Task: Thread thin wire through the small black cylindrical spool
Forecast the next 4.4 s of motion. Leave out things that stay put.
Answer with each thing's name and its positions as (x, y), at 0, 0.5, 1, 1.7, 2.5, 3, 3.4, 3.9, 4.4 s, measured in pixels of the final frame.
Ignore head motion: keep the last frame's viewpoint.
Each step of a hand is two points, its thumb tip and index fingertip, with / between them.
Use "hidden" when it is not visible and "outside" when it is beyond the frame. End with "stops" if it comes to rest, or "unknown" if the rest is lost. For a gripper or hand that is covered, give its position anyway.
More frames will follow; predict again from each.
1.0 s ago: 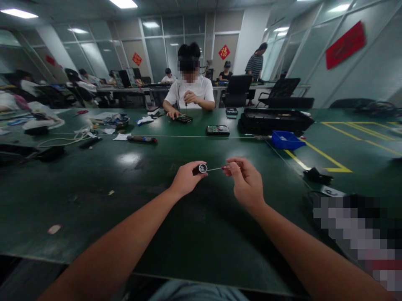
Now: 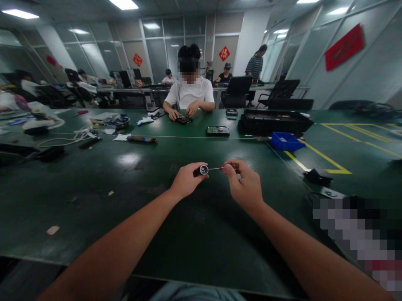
right hand: (226, 165)/(224, 167) (216, 172)/(228, 181) (221, 170)/(217, 171) (230, 162)/(226, 164) (230, 164)/(226, 164) (217, 172)/(223, 175) (220, 173)/(216, 170) (226, 167)/(222, 164) (236, 159)/(230, 162)

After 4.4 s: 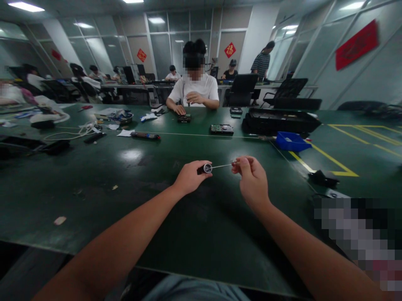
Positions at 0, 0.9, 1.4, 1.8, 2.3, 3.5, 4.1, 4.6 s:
right hand: (242, 157)/(235, 160) (225, 168)/(226, 169) (233, 163)/(229, 162) (241, 159)/(235, 160) (227, 165)/(229, 167) (239, 159)/(234, 161) (239, 159)/(234, 160) (224, 167)/(231, 174)

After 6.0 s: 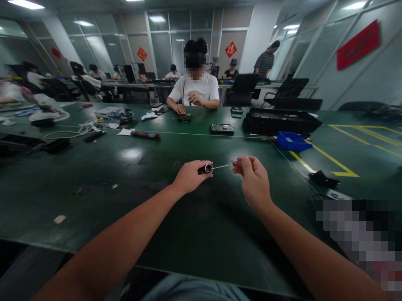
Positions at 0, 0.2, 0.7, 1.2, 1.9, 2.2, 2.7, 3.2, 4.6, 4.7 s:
thin screwdriver with red-brown handle: (232, 164) (231, 166) (237, 166) (233, 172) (224, 173) (220, 174) (223, 173) (230, 166) stops
small round black and silver insert: (209, 168) (209, 170) (221, 182) (221, 182) (215, 176) (213, 174) (212, 172) (211, 170) (208, 168) (208, 168)
left hand: (212, 175)/(213, 163) (211, 176)/(214, 165) (209, 174)/(212, 164) (210, 175)/(212, 164) (210, 176)/(213, 166) (215, 180)/(219, 172) (217, 181)/(221, 173) (214, 177)/(216, 166) (211, 175)/(212, 163) (211, 175)/(212, 163)
right hand: (243, 156)/(237, 160) (240, 159)/(235, 162) (234, 160)/(235, 163) (228, 170)/(230, 176) (217, 186)/(213, 187) (217, 175)/(212, 174) (216, 175)/(216, 172) (226, 167)/(222, 162) (226, 167)/(229, 170) (228, 168)/(226, 164)

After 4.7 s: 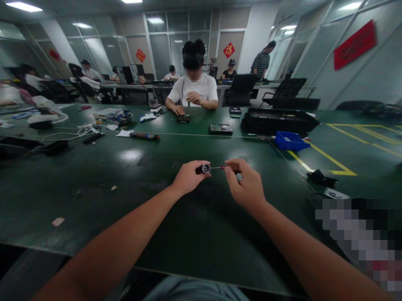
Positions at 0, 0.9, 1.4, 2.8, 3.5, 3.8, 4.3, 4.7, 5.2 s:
thin screwdriver with red-brown handle: (226, 167) (231, 164) (227, 167) (229, 168) (228, 170) (231, 167) (224, 177) (220, 184) (221, 175)
small round black and silver insert: (206, 168) (207, 169) (209, 173) (209, 175) (210, 175) (214, 182) (214, 182) (216, 187) (211, 174)
left hand: (210, 175)/(211, 164) (211, 176)/(212, 164) (211, 177)/(214, 168) (209, 180)/(213, 170) (210, 180)/(213, 169) (209, 180)/(212, 170) (205, 174)/(212, 165) (207, 176)/(211, 165) (213, 180)/(219, 171)
right hand: (226, 168)/(223, 165) (239, 157)/(234, 160) (230, 164)/(226, 165) (229, 164)/(227, 165) (227, 166)/(225, 168) (231, 163)/(230, 165) (218, 178)/(217, 176) (217, 188)/(214, 187) (217, 175)/(210, 172)

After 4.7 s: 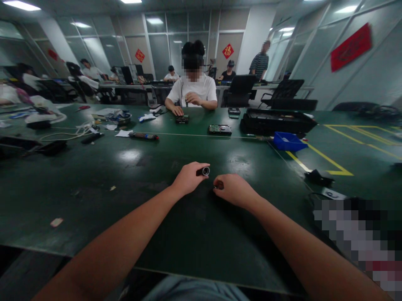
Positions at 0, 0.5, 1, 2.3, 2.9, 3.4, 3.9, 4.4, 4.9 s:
thin screwdriver with red-brown handle: (219, 184) (220, 175) (227, 170) (227, 169) (226, 166) (230, 164) (227, 167) stops
small round black and silver insert: (215, 187) (211, 174) hidden (206, 168) (206, 169) (206, 169) (207, 170) (209, 174) (209, 177)
left hand: (207, 176)/(211, 166) (212, 180)/(218, 171) (214, 182)/(218, 171) (209, 175)/(210, 163) (210, 176)/(211, 164) (210, 176)/(211, 163) (211, 177)/(212, 165) (210, 179)/(214, 169) (209, 181)/(213, 171)
right hand: (216, 188)/(214, 187) (217, 175)/(209, 172) (217, 173)/(218, 164) (221, 168)/(225, 171) (229, 163)/(227, 161) (239, 157)/(234, 160) (231, 164)/(228, 164) stops

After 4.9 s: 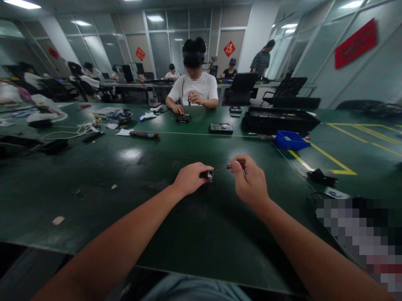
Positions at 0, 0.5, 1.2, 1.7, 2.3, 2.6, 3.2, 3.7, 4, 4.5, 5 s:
thin screwdriver with red-brown handle: (230, 166) (230, 167) (227, 169) (228, 169) (228, 168) (227, 169) (237, 164) (229, 171) (224, 175) (222, 174) (229, 169)
small round black and silver insert: (210, 176) (210, 174) (211, 175) (210, 176) (210, 176) (210, 177) (221, 178) (218, 174) (216, 171) (212, 174) (213, 175)
right hand: (232, 162)/(230, 164) (232, 162)/(229, 165) (227, 165)/(225, 166) (227, 165)/(225, 167) (229, 163)/(227, 165) (228, 164)/(225, 166) (231, 162)/(229, 164) (220, 182)/(222, 182) (220, 177)/(215, 173) (217, 175)/(211, 174) (220, 170)/(221, 162)

